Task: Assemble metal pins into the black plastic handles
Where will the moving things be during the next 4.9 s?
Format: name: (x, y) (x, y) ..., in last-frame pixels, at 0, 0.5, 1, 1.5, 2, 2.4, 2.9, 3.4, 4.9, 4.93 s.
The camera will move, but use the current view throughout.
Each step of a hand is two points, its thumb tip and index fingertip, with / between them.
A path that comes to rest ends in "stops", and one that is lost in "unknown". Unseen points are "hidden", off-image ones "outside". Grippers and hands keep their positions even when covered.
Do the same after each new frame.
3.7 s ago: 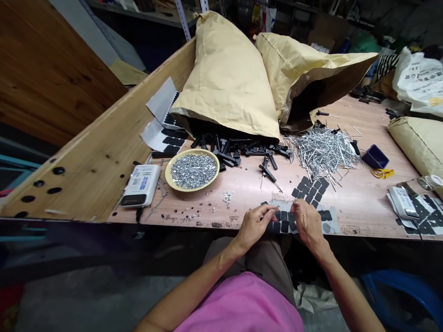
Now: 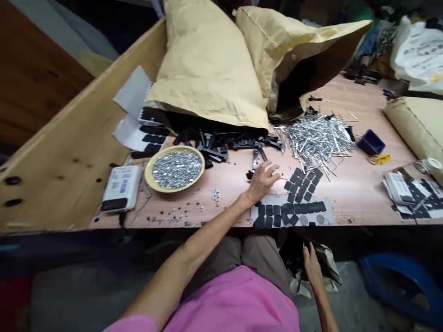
black plastic handle with metal pin: (258, 175) (251, 184) (243, 194) (233, 205) (233, 216) (231, 228) (240, 217) (244, 213) (268, 240) (270, 242)
right hand: (306, 243)/(303, 247) (240, 197)/(234, 194) (230, 186)/(227, 189) (243, 194)/(250, 191) (250, 204)/(246, 203) (250, 214)/(247, 214) (254, 207)/(249, 208) (255, 203)/(253, 202) (268, 236)/(263, 240) (271, 236)/(265, 241)

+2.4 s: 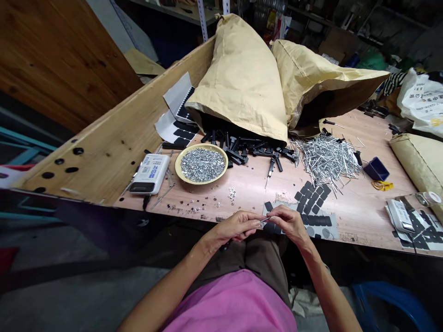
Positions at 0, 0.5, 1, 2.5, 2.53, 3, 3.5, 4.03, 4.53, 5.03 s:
black plastic handle with metal pin: (249, 228) (257, 219) (261, 215) (277, 246) (279, 248) (284, 248) (281, 253) (277, 260) (302, 264) (300, 259)
left hand: (264, 223)/(271, 221) (266, 216)/(272, 214) (270, 214)/(274, 215) (277, 233)/(278, 237) (276, 233)/(278, 237) (244, 205)/(248, 201) (242, 204)/(247, 200) (242, 204)/(246, 200) (265, 181)/(263, 180) (268, 178)/(267, 178)
right hand: (270, 216)/(265, 217) (273, 211)/(267, 211) (274, 207)/(270, 206) (278, 242)/(271, 245) (280, 242)/(273, 246) (286, 243)/(281, 250) unknown

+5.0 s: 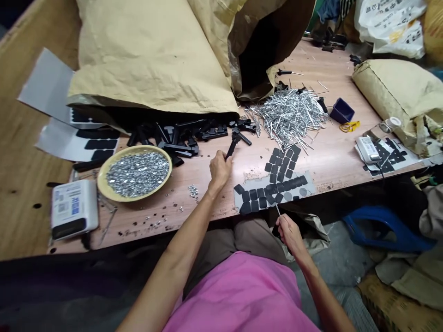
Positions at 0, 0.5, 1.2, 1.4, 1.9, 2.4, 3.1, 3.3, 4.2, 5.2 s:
black plastic handle with metal pin: (232, 147) (212, 176) (181, 234) (172, 242) (201, 205) (213, 203) (213, 215) (212, 213) (225, 208) (229, 209)
left hand: (230, 158)/(229, 157) (226, 185)/(227, 181) (191, 219)/(197, 212) (190, 209)/(197, 213) (210, 194)/(223, 189) (224, 195)/(233, 189) (226, 209)/(237, 204) (227, 207)/(235, 204) (232, 207)/(242, 203) (229, 193)/(234, 195)
right hand: (280, 219)/(277, 227) (287, 213)/(287, 206) (198, 181)/(194, 185) (201, 179)/(198, 183) (217, 185)/(223, 182) (229, 189)/(233, 186) (229, 203)/(230, 203) (229, 202)/(228, 203) (237, 199)/(240, 204) (239, 207)/(238, 207)

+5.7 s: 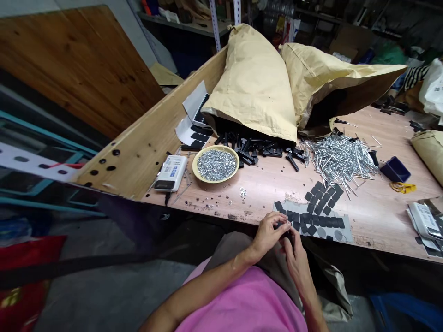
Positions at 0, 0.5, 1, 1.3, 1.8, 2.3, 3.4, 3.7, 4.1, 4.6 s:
black plastic handle with metal pin: (287, 232) (292, 247) (294, 250) (299, 252) (295, 261) (294, 262) hidden hidden hidden hidden
black plastic handle: (293, 162) (293, 162) (293, 162) (293, 162) (293, 162) (293, 162) (293, 161) (277, 164) (290, 175) (274, 165)
bunch of black plastic handles: hidden hidden hidden hidden hidden hidden hidden hidden (295, 174) (278, 167)
left hand: (288, 223)/(288, 226) (285, 231)/(288, 233) (253, 203)/(257, 199) (252, 204)/(257, 199) (252, 204)/(256, 200) (251, 204)/(256, 199) (274, 186)/(276, 183) (283, 162)/(283, 166) (285, 173)/(291, 165) (282, 167)/(284, 168)
right hand: (282, 238)/(280, 228) (293, 242)/(284, 248) (295, 244)/(290, 252) (288, 240)/(285, 250) (290, 242)/(286, 247) (288, 243)/(285, 248) (298, 168)/(298, 166) (292, 167)/(290, 165) (296, 173)/(296, 171) (293, 153)/(293, 152)

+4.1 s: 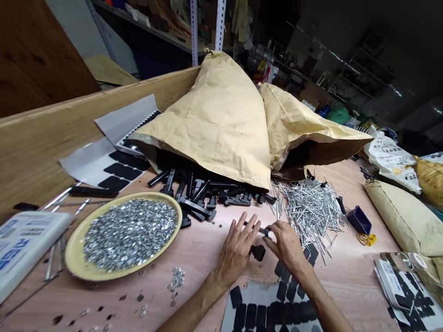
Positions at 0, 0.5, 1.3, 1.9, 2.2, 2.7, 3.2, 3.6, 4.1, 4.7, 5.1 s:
black plastic handle: (258, 252) (236, 230) hidden hidden hidden hidden hidden hidden hidden hidden hidden
bunch of black plastic handles: (264, 232) (243, 227) (243, 229) (240, 228) (243, 228) (247, 226) (251, 229) (239, 224) (257, 240) (239, 225) (246, 229)
metal pin: hidden hidden hidden hidden (285, 204) (280, 224) (268, 218) hidden hidden hidden hidden
metal pin: hidden hidden hidden hidden hidden hidden hidden hidden hidden (272, 202) (268, 218)
left hand: (252, 238)/(260, 224) (248, 229)/(251, 226) (252, 231)/(252, 222) (252, 228)/(253, 223) (256, 230)/(255, 228) (257, 232)/(256, 228) (256, 233)/(255, 229) (251, 225)/(248, 221) (257, 239)/(258, 229) (252, 228)/(253, 225) (258, 237)/(256, 233)
right hand: (267, 233)/(266, 228) (264, 201)/(265, 198) (274, 225)/(270, 221) (274, 209)/(274, 212) (278, 214)/(277, 214) (282, 220)/(292, 208) (270, 219)/(269, 216) (253, 197)/(256, 196) (268, 236)/(263, 225) (275, 208)/(273, 207) (277, 211)/(283, 198)

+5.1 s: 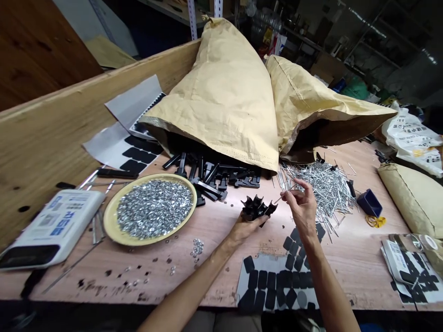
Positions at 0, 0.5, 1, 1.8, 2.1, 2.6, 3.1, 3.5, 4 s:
bunch of black plastic handles: (257, 209) (258, 222) (251, 214) (268, 230) (279, 235) (275, 239) (264, 219) (270, 222) (271, 220)
metal pin: hidden hidden hidden (305, 215) (307, 227) hidden hidden hidden hidden
metal pin: hidden hidden hidden hidden hidden hidden (284, 187) (287, 220) hidden
left hand: (269, 217)/(266, 213) (259, 212)/(267, 216) (265, 219)/(262, 215) (285, 236)/(278, 233) (291, 250)/(288, 242) (287, 248)/(282, 244) (273, 228)/(271, 222) (268, 230)/(272, 223) (276, 233)/(275, 231)
right hand: (287, 192)/(293, 180) (298, 196)/(292, 195) unknown

